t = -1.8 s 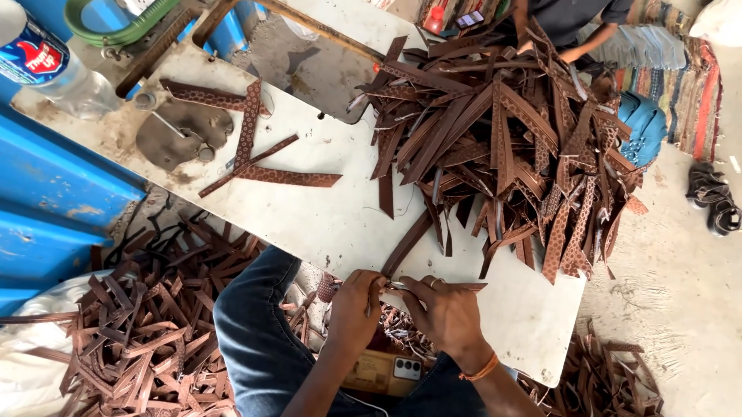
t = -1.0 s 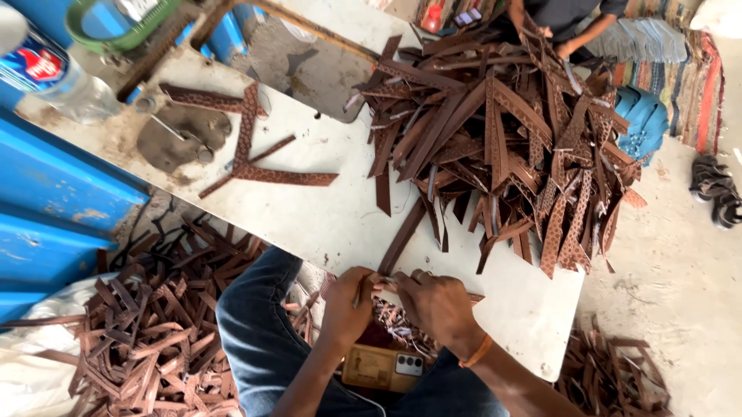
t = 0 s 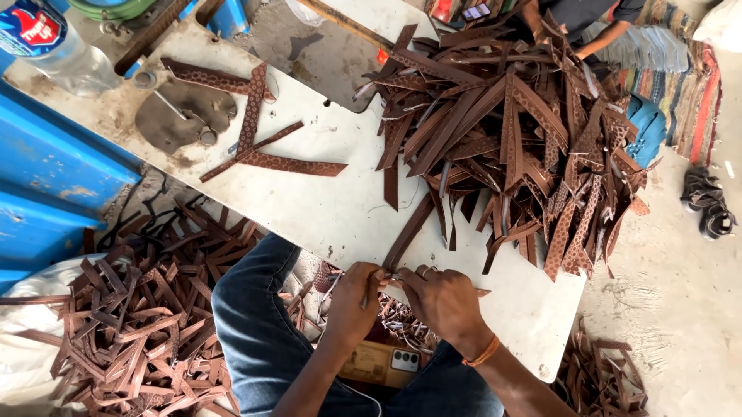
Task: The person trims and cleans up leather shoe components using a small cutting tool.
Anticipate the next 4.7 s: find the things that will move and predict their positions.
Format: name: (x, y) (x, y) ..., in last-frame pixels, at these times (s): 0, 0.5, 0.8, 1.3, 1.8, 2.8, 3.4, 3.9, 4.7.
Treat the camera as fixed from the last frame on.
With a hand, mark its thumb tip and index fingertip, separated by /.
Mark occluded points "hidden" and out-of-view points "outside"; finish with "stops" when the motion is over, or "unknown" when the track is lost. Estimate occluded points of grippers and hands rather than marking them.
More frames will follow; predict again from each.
small red-handled thread snips: (397, 277) (404, 282) (402, 282) (399, 281) (394, 278) hidden (471, 309) (470, 305) (450, 292)
brown V-shaped leather sandal strap: (515, 90) (515, 90) (515, 90) (515, 90) (515, 90) (515, 90) (505, 95) (351, 224) (381, 262)
left hand: (378, 271)/(381, 274) (374, 282)/(374, 276) (373, 280)/(369, 280) (361, 274)/(361, 275) (349, 272)/(355, 272) (362, 334)/(362, 328) (510, 113)/(496, 75) (356, 227)/(365, 224) (373, 272)/(383, 258)
right hand: (407, 285)/(403, 270) (406, 289)/(408, 275) (400, 287)/(406, 274) (396, 285)/(403, 273) (395, 282)/(397, 274) (318, 350)/(307, 334) (448, 297)/(444, 291) (450, 304)/(445, 296) (432, 278)/(431, 264)

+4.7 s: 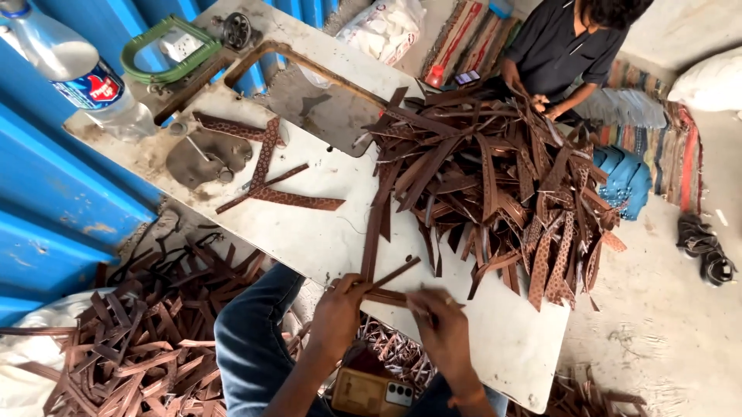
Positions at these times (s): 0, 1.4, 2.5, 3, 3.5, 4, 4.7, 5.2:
small red-handled thread snips: (429, 315) (407, 300) (389, 295) (390, 291) (392, 289) (386, 292) (390, 292) (381, 284)
left hand: (360, 297)/(369, 284) (373, 288)/(375, 288) (369, 286)/(368, 287) (369, 286)/(370, 288) (364, 286)/(367, 284) (367, 287)/(369, 287) (365, 287)/(364, 288) (359, 293)/(366, 287)
right hand: (412, 302)/(412, 289) (405, 303)/(408, 284) (394, 299)/(393, 289) (394, 297)/(394, 283) (390, 296)/(393, 289) (393, 300)/(392, 289) (388, 296)/(394, 284) (387, 292)/(387, 276)

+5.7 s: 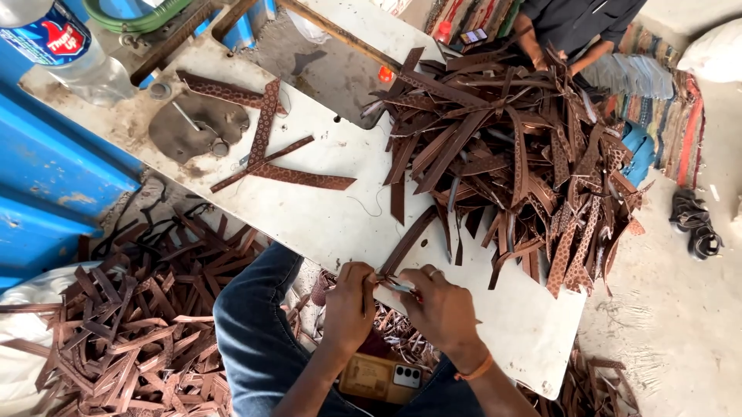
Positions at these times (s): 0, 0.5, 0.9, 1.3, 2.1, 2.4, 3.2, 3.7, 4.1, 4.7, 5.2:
small red-handled thread snips: (401, 287) (401, 286) (394, 286) (397, 283) (407, 293) (404, 312) (461, 331) (490, 340) (481, 334) (493, 334) (502, 337)
brown V-shaped leather sandal strap: (386, 275) (386, 275) (385, 278) (384, 274) (381, 275) (392, 291) hidden hidden hidden hidden hidden
brown V-shaped leather sandal strap: (479, 111) (479, 111) (479, 111) (479, 111) (479, 111) (479, 111) (479, 111) (490, 133) (476, 121) (414, 316) (404, 294)
left hand: (368, 277)/(370, 274) (370, 279)/(370, 278) (367, 276)/(369, 277) (364, 274)/(368, 277) (356, 278)/(363, 278) (356, 298)/(366, 298) unknown
right hand: (400, 292)/(405, 274) (396, 292)/(403, 280) (395, 291)/(400, 286) (394, 289)/(402, 280) (396, 296)/(408, 276) (398, 316)/(406, 300) (344, 361)/(337, 341) (472, 329)/(464, 322) (461, 325)/(457, 319) (472, 324)/(468, 317) (482, 325)/(475, 316)

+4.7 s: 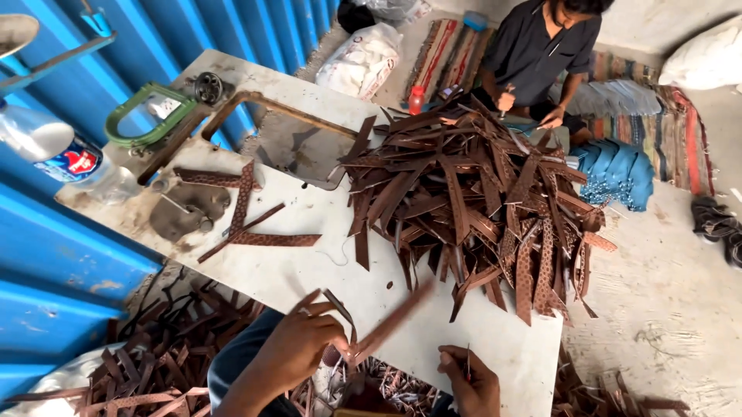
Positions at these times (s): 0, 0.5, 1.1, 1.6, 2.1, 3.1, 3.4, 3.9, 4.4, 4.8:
small red-handled thread snips: (468, 366) (472, 368) (465, 365) (455, 364) (452, 365) (448, 361) (450, 362) (448, 363) (378, 305) (394, 311)
brown V-shaped leather sandal strap: (357, 350) (360, 330) (357, 323) (357, 323) (357, 323) (357, 323) (357, 323) (355, 321) stops
left hand: (329, 340)/(347, 348) (350, 309)/(366, 303) (326, 367)/(332, 363) (318, 354)/(337, 350) (268, 352)/(343, 322) (324, 336)/(361, 368) (320, 336)/(351, 365) (363, 322)/(348, 303) (355, 329)/(348, 315) (347, 335)/(352, 320)
right hand: (445, 357)/(443, 350) (448, 357)/(444, 348) (443, 356)/(441, 347) (435, 355)/(436, 346) (434, 354)/(434, 345) (430, 351)/(430, 342) (431, 351)/(432, 343) (430, 354)/(431, 347) (366, 304)/(382, 301) (369, 312)/(376, 296)

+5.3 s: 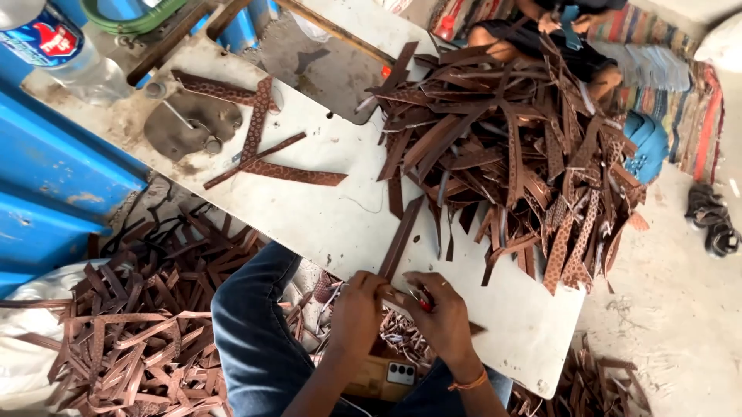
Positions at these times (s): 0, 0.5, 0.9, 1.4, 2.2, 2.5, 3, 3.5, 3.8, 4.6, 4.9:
small red-handled thread snips: (420, 298) (413, 300) (403, 295) (398, 290) (397, 289) (402, 288) stops
left hand: (381, 295)/(383, 283) (376, 306)/(377, 281) (382, 287)/(379, 284) (383, 287)/(378, 283) (376, 300)/(378, 287) (368, 298)/(375, 287) (368, 301)/(376, 284) (372, 283)/(374, 282) (373, 288)/(375, 284) (384, 285)/(380, 281) (374, 282)/(371, 282)
right hand: (400, 298)/(408, 276) (407, 303)/(414, 282) (415, 302)/(411, 285) (413, 297)/(407, 284) (409, 297)/(402, 280) (407, 297)/(406, 285) (411, 300)/(404, 284) (411, 300)/(407, 283) (405, 298)/(403, 284) stops

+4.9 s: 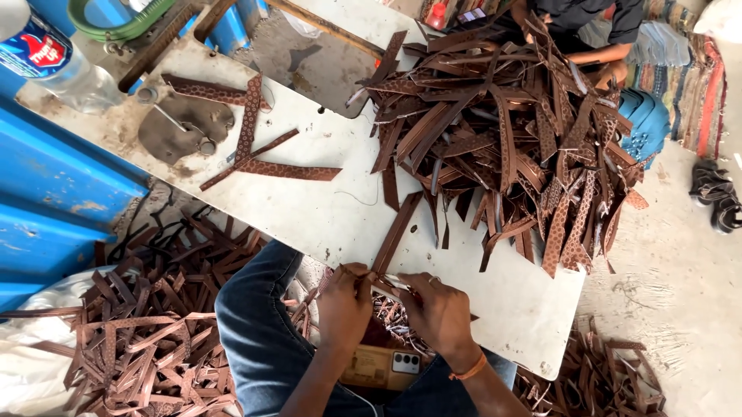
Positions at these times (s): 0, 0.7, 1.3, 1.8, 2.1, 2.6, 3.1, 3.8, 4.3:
small red-handled thread snips: (398, 281) (390, 280) (386, 277) (386, 281) (387, 279) (383, 279) (399, 297) (453, 303) (444, 307)
brown V-shaped leather sandal strap: (495, 90) (495, 90) (495, 90) (495, 90) (495, 90) (495, 90) (495, 90) (495, 90) (495, 112)
left hand: (369, 274)/(367, 274) (366, 276)/(365, 275) (367, 279)/(363, 279) (362, 276)/(357, 274) (356, 274)/(354, 272) (349, 272)/(350, 273) (298, 304)/(303, 297) (377, 278)/(379, 274) (503, 111)/(474, 131)
right hand: (400, 291)/(404, 276) (394, 289)/(395, 279) (390, 285)/(393, 274) (391, 289)/(393, 275) (389, 287)/(390, 278) (388, 288)/(388, 276) (385, 302)/(394, 278) (434, 296)/(432, 285) (425, 299)/(423, 295)

